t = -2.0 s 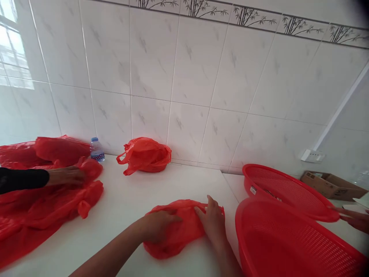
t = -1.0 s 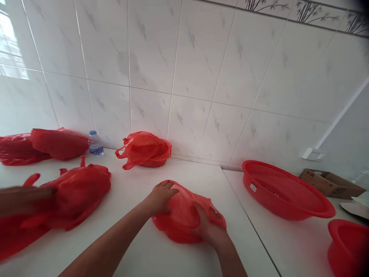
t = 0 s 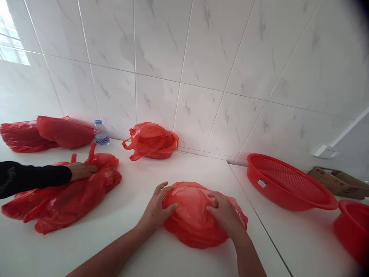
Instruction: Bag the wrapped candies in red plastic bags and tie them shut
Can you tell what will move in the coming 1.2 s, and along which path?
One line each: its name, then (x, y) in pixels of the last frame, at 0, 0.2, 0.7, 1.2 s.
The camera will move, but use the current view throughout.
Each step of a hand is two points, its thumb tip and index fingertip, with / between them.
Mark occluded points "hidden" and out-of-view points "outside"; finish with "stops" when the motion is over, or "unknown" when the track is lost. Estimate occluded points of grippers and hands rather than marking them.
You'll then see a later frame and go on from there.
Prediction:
left hand: (174, 203)/(174, 189) (171, 201)/(172, 188) (169, 194)/(168, 188) (170, 193)/(169, 190)
right hand: (210, 205)/(208, 198) (206, 203)/(204, 201) (208, 193)/(206, 193) (220, 189)/(214, 194)

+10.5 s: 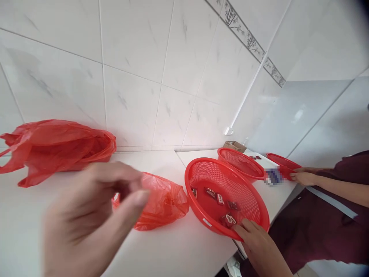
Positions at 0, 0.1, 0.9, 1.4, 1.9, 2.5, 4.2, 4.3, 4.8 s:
red plastic bag: (159, 202) (159, 202) (159, 202) (159, 202) (159, 202) (159, 202) (151, 202) (150, 202) (144, 208)
red plastic colander: (226, 199) (228, 198) (235, 205) (236, 205) (232, 200) (230, 207) stops
handful of wrapped candies: (221, 203) (221, 203) (221, 203) (217, 221) (215, 206) (212, 183) (142, 193) stops
left hand: (150, 194)/(148, 190) (174, 198)/(174, 195) (207, 245)/(208, 236) (214, 242)/(214, 230) (215, 228)/(216, 215) (125, 191)/(101, 179) (124, 192)/(116, 185) (124, 192)/(117, 185) (122, 194)/(116, 187)
right hand: (244, 233)/(232, 229) (246, 236)/(231, 229) (229, 262)/(226, 244) (222, 228)/(222, 217) unknown

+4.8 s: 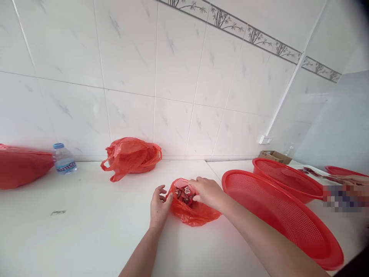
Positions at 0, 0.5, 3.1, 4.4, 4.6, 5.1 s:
red plastic bag: (191, 206) (193, 203) (177, 210) (179, 215) (178, 217) (184, 222)
left hand: (172, 192)/(166, 187) (172, 195)/(168, 189) (177, 202)/(180, 195) (169, 193)/(170, 201) (178, 197)/(180, 206) (182, 203)/(179, 188)
right hand: (198, 196)/(193, 189) (211, 202)/(213, 206) unknown

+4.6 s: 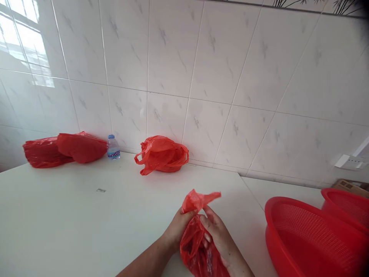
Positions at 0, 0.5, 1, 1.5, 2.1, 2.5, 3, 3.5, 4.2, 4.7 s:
red plastic bag: (199, 239) (206, 248) (203, 248) (202, 249) (203, 250) (205, 250) (205, 245) (219, 250) (235, 257) (232, 259)
left hand: (202, 212)/(202, 224) (207, 222)/(204, 200) (193, 204)/(197, 208) (194, 209)/(190, 214) (200, 208)/(206, 215) (208, 220)/(214, 219) (194, 219)/(206, 222) (216, 243)/(223, 238) outside/(240, 251) (228, 267)/(236, 242)
right hand: (203, 214)/(198, 210) (205, 208)/(201, 219) (206, 219)/(198, 203) (211, 210)/(203, 215) (202, 218)/(204, 218) (207, 215)/(212, 220) (208, 216)/(205, 209) (223, 207)/(225, 208) (242, 205)/(239, 209) (232, 205)/(230, 210)

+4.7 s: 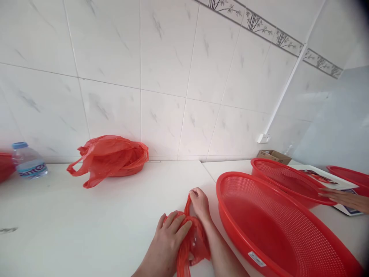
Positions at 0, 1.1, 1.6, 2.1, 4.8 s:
red plastic bag: (193, 240) (173, 229) (108, 233) outside outside
red plastic bag: (107, 155) (107, 155) (107, 155) (107, 155) (176, 202)
left hand: (189, 249)/(194, 224) (169, 232)/(172, 236) unknown
right hand: (192, 192)/(191, 197) (192, 195)/(188, 197) (192, 191)/(193, 189) (190, 194)/(187, 197) (204, 192)/(205, 194)

